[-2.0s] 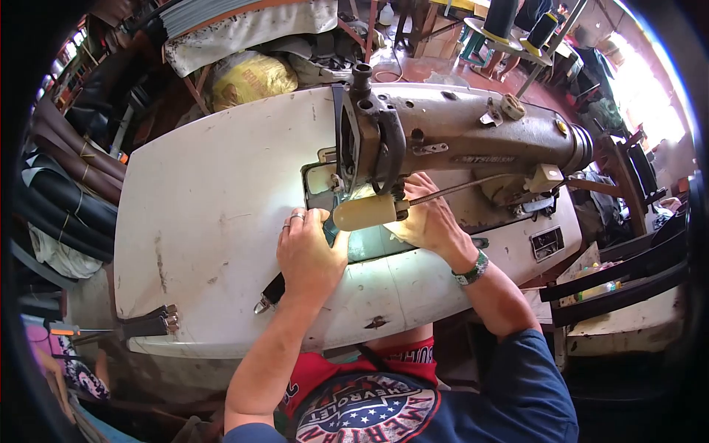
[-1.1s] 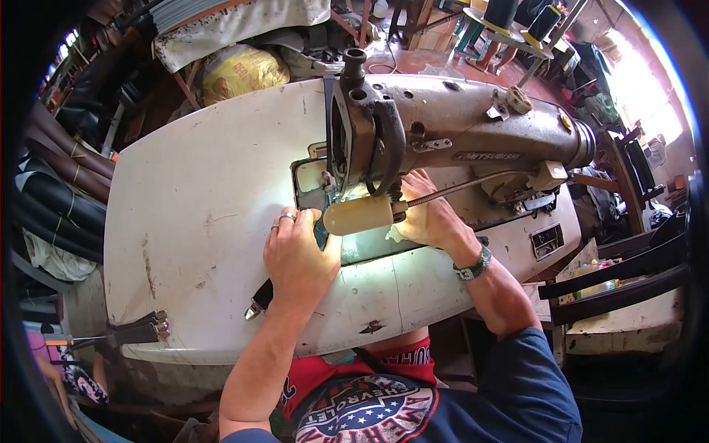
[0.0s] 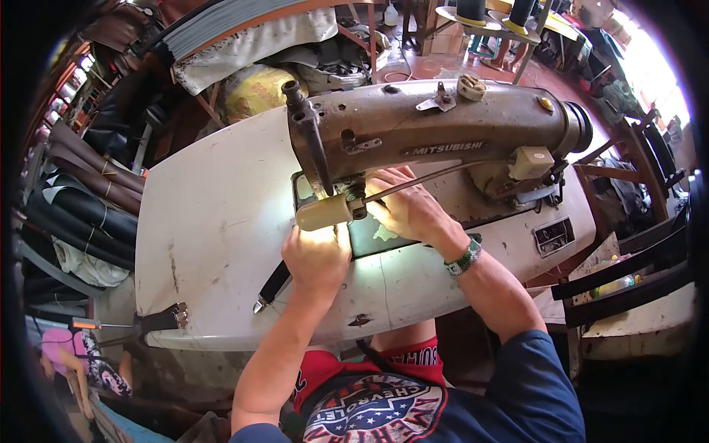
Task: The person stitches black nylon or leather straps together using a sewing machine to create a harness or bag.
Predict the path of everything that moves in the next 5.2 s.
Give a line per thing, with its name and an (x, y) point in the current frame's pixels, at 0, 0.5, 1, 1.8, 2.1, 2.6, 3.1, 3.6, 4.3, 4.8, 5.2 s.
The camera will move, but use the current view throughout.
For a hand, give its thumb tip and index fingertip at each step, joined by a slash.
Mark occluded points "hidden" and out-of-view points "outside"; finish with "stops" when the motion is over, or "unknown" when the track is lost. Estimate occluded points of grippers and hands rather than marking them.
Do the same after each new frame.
black Y-shaped suspender strap with metal clips: (279, 277) (280, 275) (279, 280) (315, 239) stops
left hand: (342, 220)/(334, 222) (340, 218)/(336, 225) (337, 222)/(334, 229) (324, 232)/(308, 222) (323, 234)/(309, 224) (326, 232)/(311, 224) (323, 233)/(310, 221) (325, 230)/(304, 224) (323, 228)/(310, 223) (321, 228)/(310, 221) (318, 233)/(311, 220)
right hand: (369, 203)/(363, 186) (370, 205)/(361, 188) (369, 206)/(361, 188) (373, 194)/(372, 181) (378, 193)/(377, 180) stops

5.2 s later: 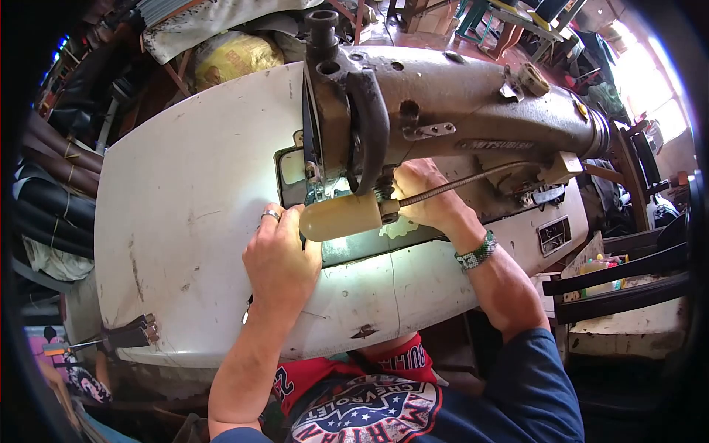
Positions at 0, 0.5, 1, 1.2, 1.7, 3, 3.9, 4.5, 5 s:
black Y-shaped suspender strap with metal clips: (302, 238) (303, 238) (306, 216) (307, 210) (306, 210) (309, 208) (311, 212) (323, 230) (332, 237)
teal-handled thread snips: hidden hidden hidden hidden (470, 261) (470, 261) (465, 232) (469, 184) (469, 184)
left hand: (311, 229)/(302, 212) (307, 228)/(300, 212) (308, 229)/(297, 215) (310, 227)/(298, 219) (316, 228)/(300, 222) (315, 227)/(298, 228) (325, 272)/(315, 246) (320, 253)/(329, 237) (321, 252)/(330, 233)
right hand: (388, 179)/(387, 166) (387, 178)/(386, 165) (415, 212)/(414, 194) (423, 266)/(425, 248) (410, 302)/(401, 281) (591, 126)/(602, 117) (466, 236)/(474, 221) (354, 231)/(355, 212) (355, 234)/(355, 213)

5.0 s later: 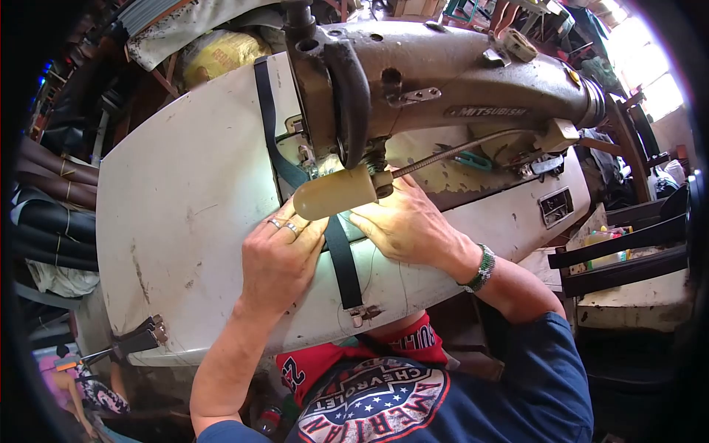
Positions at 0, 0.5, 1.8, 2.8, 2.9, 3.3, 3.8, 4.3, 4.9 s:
black Y-shaped suspender strap with metal clips: (330, 219) (335, 220) (323, 220) (305, 190) (304, 186) (306, 186) (302, 175) (285, 189) (292, 194)
left hand: (320, 235)/(327, 215) (324, 235)/(331, 214) (318, 231)/(317, 214) (322, 233)/(319, 215) (319, 229)/(317, 212) (322, 233)/(319, 214) (283, 158)/(286, 149) (297, 215)/(294, 192) (305, 204)/(301, 181)
right hand: (353, 214)/(351, 193) (353, 213)/(349, 191) (356, 222)/(348, 199) (365, 222)/(350, 198) (465, 234)/(433, 202) (592, 87)/(586, 74) (609, 114)/(601, 90) (379, 213)/(381, 182) (356, 200)/(355, 172)

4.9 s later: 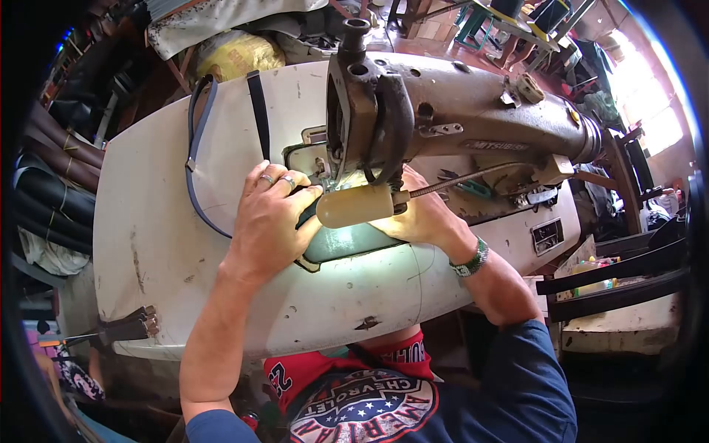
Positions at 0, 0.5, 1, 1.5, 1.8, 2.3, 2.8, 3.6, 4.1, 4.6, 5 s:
black Y-shaped suspender strap with metal clips: (305, 203) (310, 201) (312, 197) (312, 196) (313, 196) (315, 194) (312, 197) (302, 183) (210, 173) (199, 163) (187, 195)
left hand: (317, 214)/(316, 191) (309, 208)/(314, 188) (304, 206)/(310, 182) (300, 207)/(308, 183) (320, 209)/(312, 184) (320, 207)/(314, 181) (304, 204)/(310, 183) (300, 207)/(310, 178) (290, 181)/(287, 167) (195, 166)/(191, 165) (176, 186)/(165, 207)
right hand: (364, 215)/(366, 188) (368, 214)/(365, 187) (375, 211)/(366, 181) (374, 211)/(369, 180) (588, 211)/(568, 179) (587, 116)/(577, 112) (591, 117)/(578, 107) (594, 118)/(578, 107) (593, 114)/(582, 101) (590, 119)/(580, 105) (596, 122)/(588, 110)

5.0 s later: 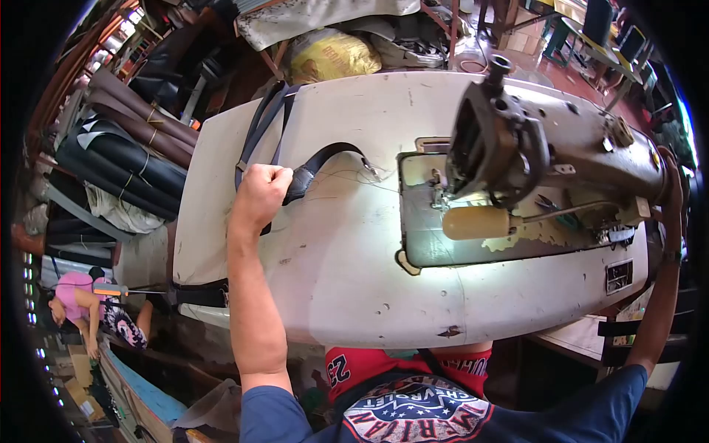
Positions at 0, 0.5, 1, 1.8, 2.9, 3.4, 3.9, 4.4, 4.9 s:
black Y-shaped suspender strap with metal clips: (297, 183) (283, 183) (288, 188) (303, 201) (301, 195) (292, 196) (286, 199) (272, 208) (259, 232)
left hand: (286, 172)/(272, 190) (263, 174)/(261, 191) (268, 180)/(267, 196) (281, 192)/(276, 210) (251, 186)/(255, 186) (172, 227)/(177, 217) (174, 228)/(179, 214) (178, 231)/(180, 218) (350, 404)/(368, 386)
right hand: (672, 163)/(666, 148) (674, 170)/(670, 157) (664, 199)/(669, 179) (333, 186)/(336, 184) (347, 197)/(332, 193) (343, 205)/(331, 202) (338, 216)/(316, 207) unknown

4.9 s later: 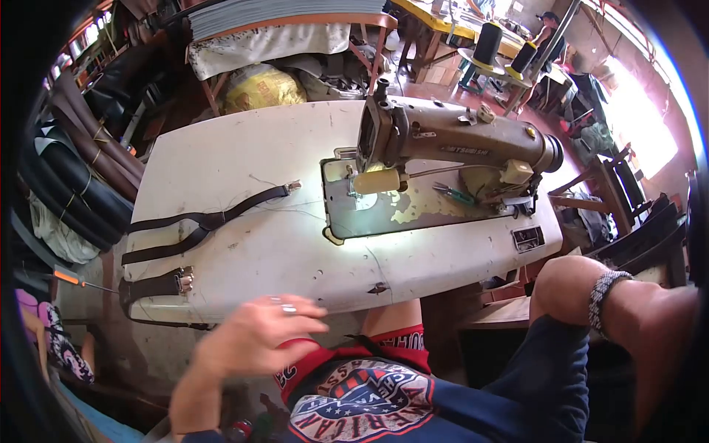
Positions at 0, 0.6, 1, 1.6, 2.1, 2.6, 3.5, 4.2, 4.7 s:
left hand: (306, 344)/(318, 320) (352, 268)/(345, 257) (364, 212)/(365, 204) (386, 222)/(378, 226) (462, 325)/(463, 326) (421, 336)/(425, 327) (310, 210)/(308, 199) (328, 204)/(327, 202) (333, 209)/(330, 208)

